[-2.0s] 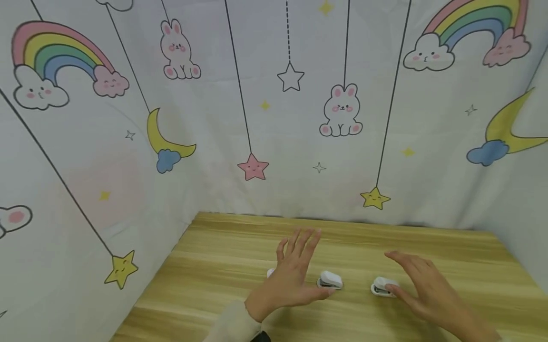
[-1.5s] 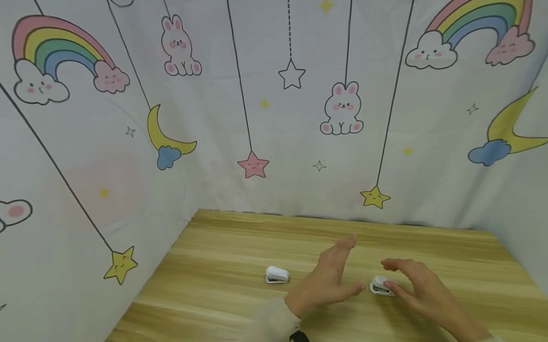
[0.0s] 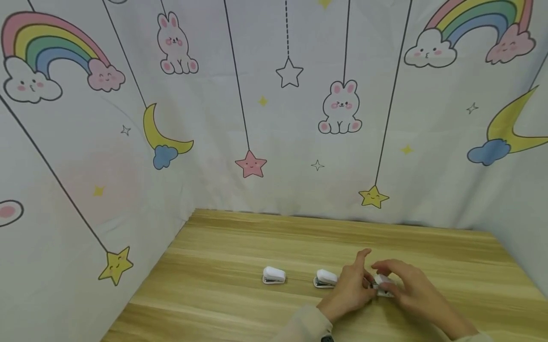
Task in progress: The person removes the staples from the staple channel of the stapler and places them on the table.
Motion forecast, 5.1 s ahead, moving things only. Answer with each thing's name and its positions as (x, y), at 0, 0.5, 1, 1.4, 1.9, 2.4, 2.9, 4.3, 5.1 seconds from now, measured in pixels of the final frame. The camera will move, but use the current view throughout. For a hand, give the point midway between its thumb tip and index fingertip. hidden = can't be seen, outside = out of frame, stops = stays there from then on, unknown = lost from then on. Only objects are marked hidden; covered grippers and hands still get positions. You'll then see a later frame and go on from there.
silver staple strip: hidden hidden hidden hidden (376, 285) (376, 285) (375, 284) (393, 304) hidden
left hand: (366, 267) (367, 266) (366, 266) (366, 266) (366, 265) (367, 266) (366, 266) (369, 269) (351, 261)
right hand: (370, 273) (395, 273) (401, 275) (379, 279) (375, 284) (369, 280) (370, 282) (387, 302) (368, 283)

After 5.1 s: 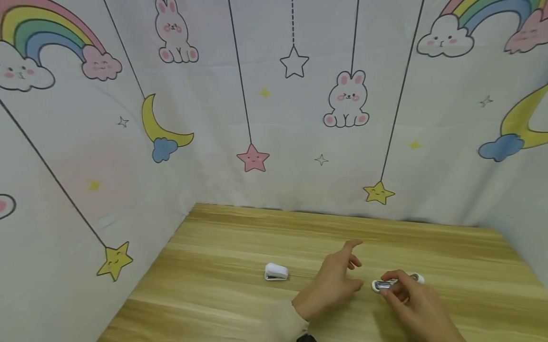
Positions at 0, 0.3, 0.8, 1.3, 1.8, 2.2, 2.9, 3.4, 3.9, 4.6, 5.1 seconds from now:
left hand: (356, 259) (326, 252) (313, 253) (315, 255) stops
right hand: (373, 282) (354, 275) (328, 263) (313, 263) (315, 264) (327, 260) (344, 268) (327, 271) (323, 278) (320, 276) (318, 275)

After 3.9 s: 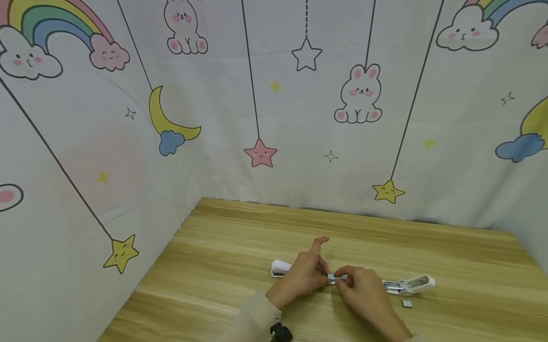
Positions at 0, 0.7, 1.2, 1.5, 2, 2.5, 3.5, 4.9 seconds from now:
silver staple strip: (331, 277) (329, 277) (330, 277) (332, 277) (340, 285) (348, 294) hidden (347, 294)
left hand: (324, 257) (324, 257) (324, 257) (324, 257) (324, 256) (325, 259) (289, 244) (270, 254)
right hand: (330, 277) (327, 275) (325, 274) (329, 273) (338, 283) (344, 292) (311, 259) (272, 250)

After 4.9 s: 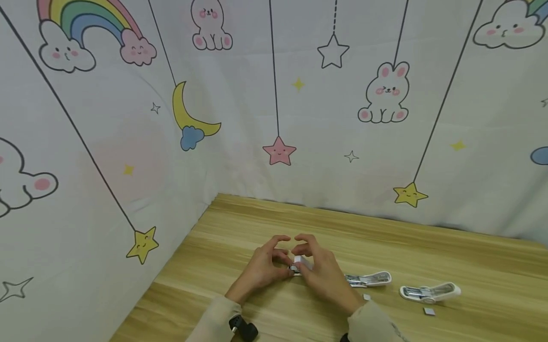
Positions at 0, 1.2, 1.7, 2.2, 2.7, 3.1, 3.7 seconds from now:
silver staple strip: hidden hidden (293, 269) (292, 268) (292, 269) (294, 268) (303, 282)
right hand: (290, 249) (299, 260) (292, 270) (291, 266) (288, 266) (290, 266) (298, 276)

